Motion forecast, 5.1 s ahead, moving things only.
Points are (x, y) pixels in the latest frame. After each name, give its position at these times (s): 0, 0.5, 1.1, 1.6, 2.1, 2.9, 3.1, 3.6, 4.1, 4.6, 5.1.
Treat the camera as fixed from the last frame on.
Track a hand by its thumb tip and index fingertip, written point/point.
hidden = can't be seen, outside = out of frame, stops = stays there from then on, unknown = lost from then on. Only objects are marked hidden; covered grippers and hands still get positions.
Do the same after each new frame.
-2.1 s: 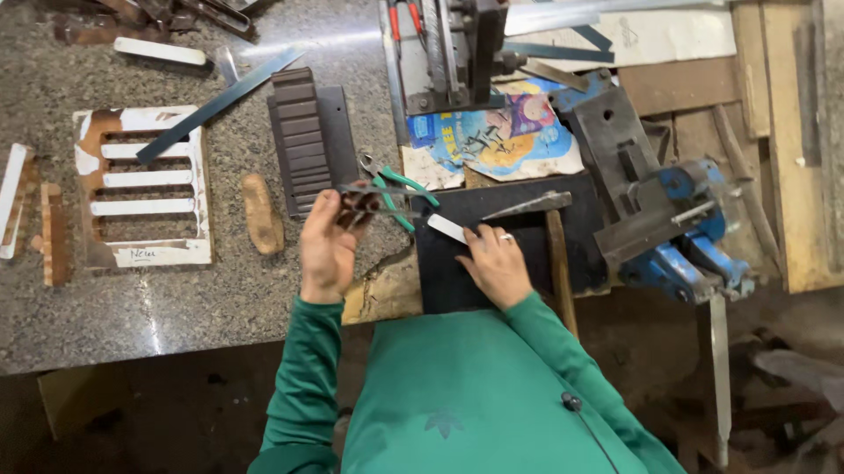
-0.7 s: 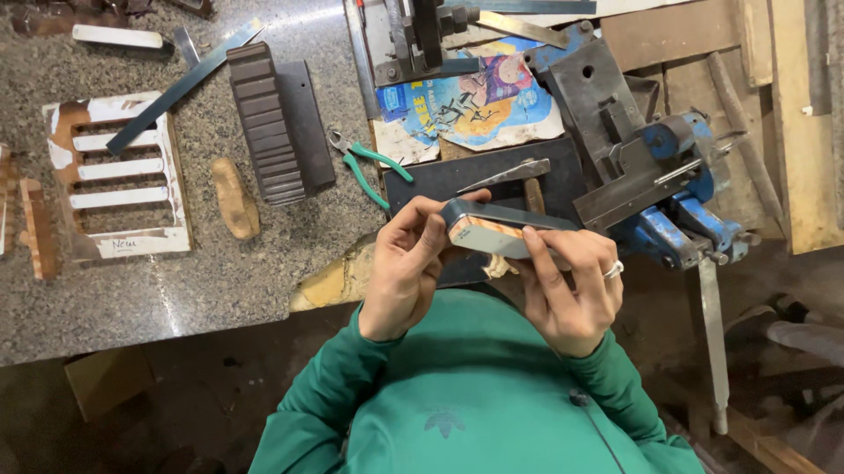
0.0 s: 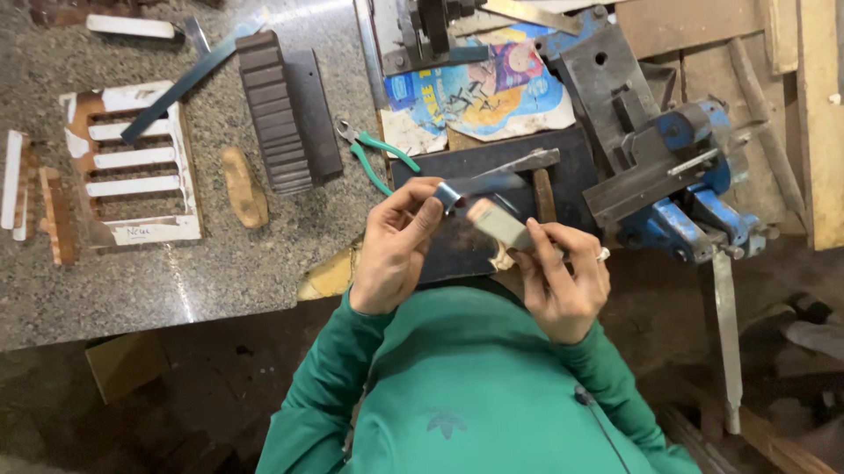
bent steel strip loop: (477, 188) (479, 174) (591, 208) (591, 100) (586, 79) (582, 82) (582, 75) (618, 65) (615, 155) (507, 211) (443, 194)
white-faced wooden template block: (504, 226) (516, 217) (530, 207) (530, 207) (530, 207) (530, 207) (530, 207) (530, 207) (517, 219) (505, 230) (531, 219)
long steel lever of blue bending machine: (728, 340) (728, 340) (728, 340) (671, 335) (676, 360) (662, 345) (673, 354) (667, 345) (736, 342) stops
left hand: (438, 205)/(449, 201) (496, 249)/(497, 241) (569, 230)/(587, 207) (592, 121)/(609, 102) (587, 95)/(601, 83) (576, 96)/(591, 86) (572, 98)/(589, 90) (611, 87)/(634, 71) (627, 174)/(626, 144) (474, 186)/(496, 185) (387, 178)/(405, 172)
right hand: (518, 251)/(531, 223) (519, 253)/(513, 231) (634, 228)/(648, 191) (677, 382)/(699, 389) (715, 423)/(737, 425) (687, 397)/(709, 396) (703, 416)/(726, 416) (685, 401)/(710, 402) (577, 252)/(630, 199) (520, 263)/(510, 214) (534, 244)/(546, 221)

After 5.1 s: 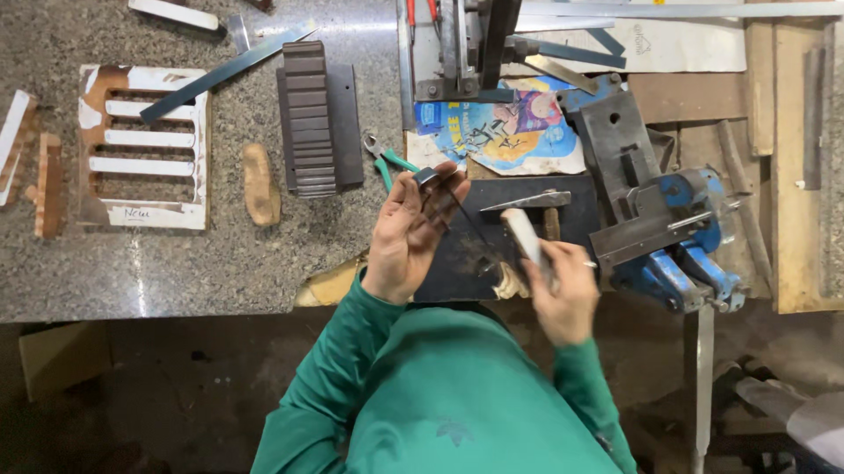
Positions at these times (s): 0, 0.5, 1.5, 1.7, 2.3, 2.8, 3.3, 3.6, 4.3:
bent steel strip loop: (455, 204) (491, 215) (515, 220) (510, 226) (606, 152) (610, 127) (606, 127) stops
white-faced wooden template block: (526, 242) (513, 247) (531, 251) (552, 249) (499, 232) stops
long steel lever of blue bending machine: (704, 384) (704, 384) (704, 384) (704, 384) (704, 384) (659, 406) (639, 387) (642, 394) (642, 398)
left hand: (405, 183)/(423, 179) (465, 213)/(481, 210) (508, 236)/(511, 215) (508, 222)/(511, 179) (597, 170)/(632, 147) (593, 121)/(622, 122) (591, 120)/(616, 122) stops
right hand: (528, 264)/(541, 244) (516, 270)/(542, 245) (529, 278)/(564, 255) (543, 273)/(570, 250) (657, 369)/(700, 362) outside (651, 437)/(672, 440) (661, 458)/(680, 461) (663, 463)/(677, 468)

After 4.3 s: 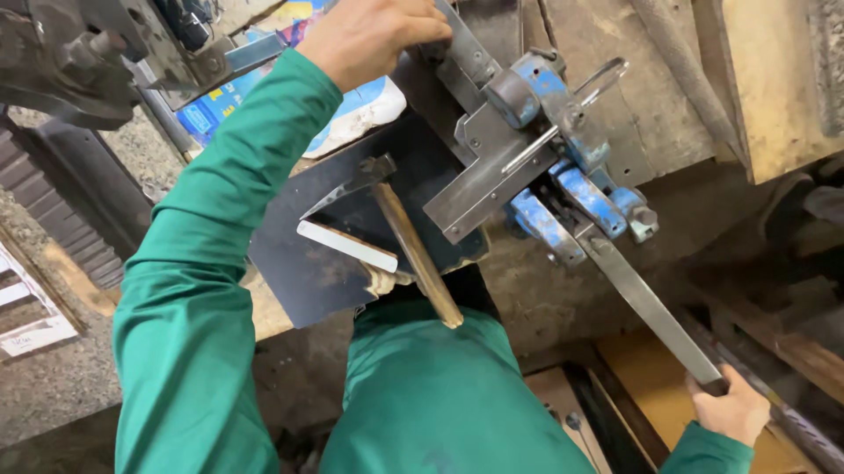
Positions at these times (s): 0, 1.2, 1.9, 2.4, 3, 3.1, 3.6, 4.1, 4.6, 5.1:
bent steel strip loop: (430, 47) (294, 327) (212, 384) (169, 452) outside outside (270, 413) (326, 335) (325, 323) (363, 336)
white-faced wooden template block: (347, 246) (347, 246) (299, 396) (249, 466) outside outside (252, 428) (326, 360) (328, 349) (352, 368)
long steel lever of blue bending machine: (653, 311) (673, 364) stops
left hand: (400, 45)/(439, 33) (255, 308)/(260, 261) (171, 377)/(157, 332) (178, 458)/(143, 440) outside outside (209, 408)/(205, 373) (197, 365)/(201, 337) (208, 358)/(218, 336) (263, 369)/(307, 325)
right hand: (689, 374)/(711, 372) (477, 295)/(478, 279) (322, 391)/(294, 378) (300, 457)/outside outside outside (300, 425)/(249, 432) (433, 368)/(440, 315) (433, 353)/(438, 301) (438, 348)/(460, 277)

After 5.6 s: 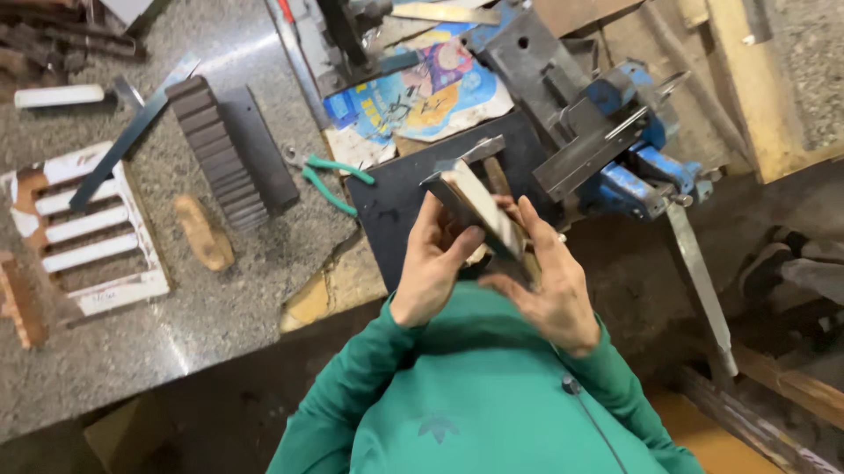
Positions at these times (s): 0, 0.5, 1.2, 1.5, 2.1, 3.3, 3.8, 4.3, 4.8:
bent steel strip loop: (472, 224) (501, 259) (527, 269) (538, 266) (540, 272) (448, 223) (345, 209) (281, 256) (278, 258)
white-faced wooden template block: (485, 211) (513, 241) (543, 286) (550, 286) (554, 292) (451, 245) (362, 240) (279, 254) (274, 256)
wooden-handled hammer: (498, 182) (498, 182) (498, 182) (498, 182) (498, 182) (498, 182) (498, 182) (488, 189) (258, 228)
left hand: (482, 231)/(472, 182) (467, 251)/(467, 208) (443, 283)/(453, 258) (447, 278)/(451, 273) (442, 288)/(448, 289) (431, 230)/(408, 182) (338, 214)/(351, 194) (266, 230)/(283, 225) (264, 232)/(284, 227)
right hand: (482, 279)/(524, 199) (525, 282)/(537, 234) (599, 290)/(611, 260) (613, 293)/(617, 258) (627, 297)/(621, 263) (478, 263)/(483, 237) (428, 269)/(428, 236) (495, 213)/(506, 192) (306, 241)/(284, 213)

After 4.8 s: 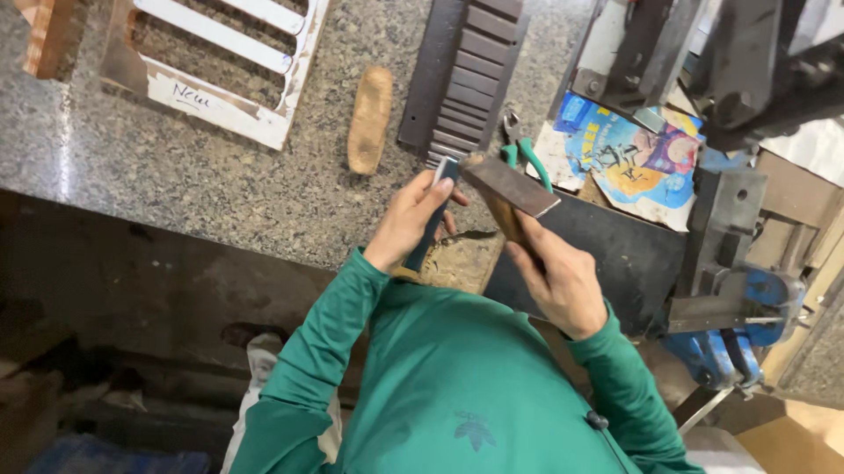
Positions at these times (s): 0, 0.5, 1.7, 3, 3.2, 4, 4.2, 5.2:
bent steel strip loop: (431, 215) (430, 210) (557, 323) (738, 447) (740, 451) (642, 369) (626, 324) (623, 277)
white-faced wooden template block: (429, 211) (429, 207) (542, 317) outside outside (647, 360) (620, 335) (613, 188)
wooden-handled hammer: (512, 217) (510, 214) (586, 322) stops
left hand: (447, 184)/(457, 187) (443, 183)/(453, 185) (554, 278)/(597, 308) (694, 426)/(796, 450) (689, 424)/(798, 458) (623, 322)/(636, 307) (577, 304)/(588, 288) (617, 335)/(619, 315)
right hand: (513, 249)/(522, 208) (496, 231)/(501, 191) (629, 321)/(640, 302) (684, 471)/(745, 458) (687, 471)/(751, 461) (683, 401)/(677, 353) (681, 371)/(656, 334) (640, 315)/(608, 295)

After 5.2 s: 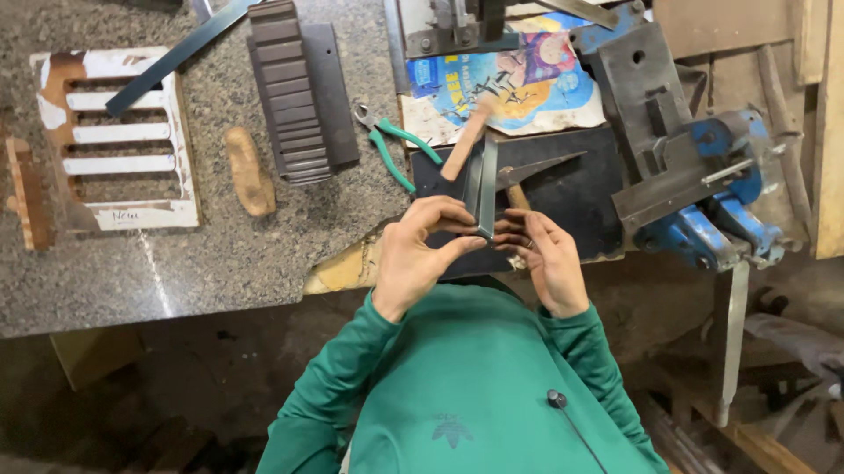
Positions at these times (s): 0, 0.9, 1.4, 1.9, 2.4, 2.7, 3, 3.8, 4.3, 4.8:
bent steel strip loop: (481, 188) (644, 142) (676, 38) (636, 44) (637, 45) (639, 48) (640, 44) (696, 205) (416, 236) (375, 210)
white-faced wooden template block: (467, 138) (467, 138) (467, 138) (467, 138) (467, 138) (467, 138) (467, 138) (467, 138) (467, 138) (439, 130)
long steel lever of blue bending machine: (733, 342) (733, 342) (671, 330) (664, 349) (646, 334) (644, 334) (649, 331) (710, 354) stops
left hand: (476, 243)/(467, 224) (607, 209)/(612, 194) (652, 97)/(656, 89) (621, 88)/(623, 84) (617, 86)/(622, 80) (619, 86)/(622, 83) (619, 83)/(620, 83) (639, 190)/(647, 194) (376, 195)/(398, 198) (341, 168)/(359, 172)
right hand: (534, 216)/(508, 211) (669, 197)/(648, 183) (674, 372)/(694, 378) (715, 432)/(732, 426) (670, 385)/(682, 395) (666, 383)/(677, 396) (672, 377)/(684, 387) (697, 256)/(787, 218) (451, 245)/(452, 214) (451, 158)/(459, 136)

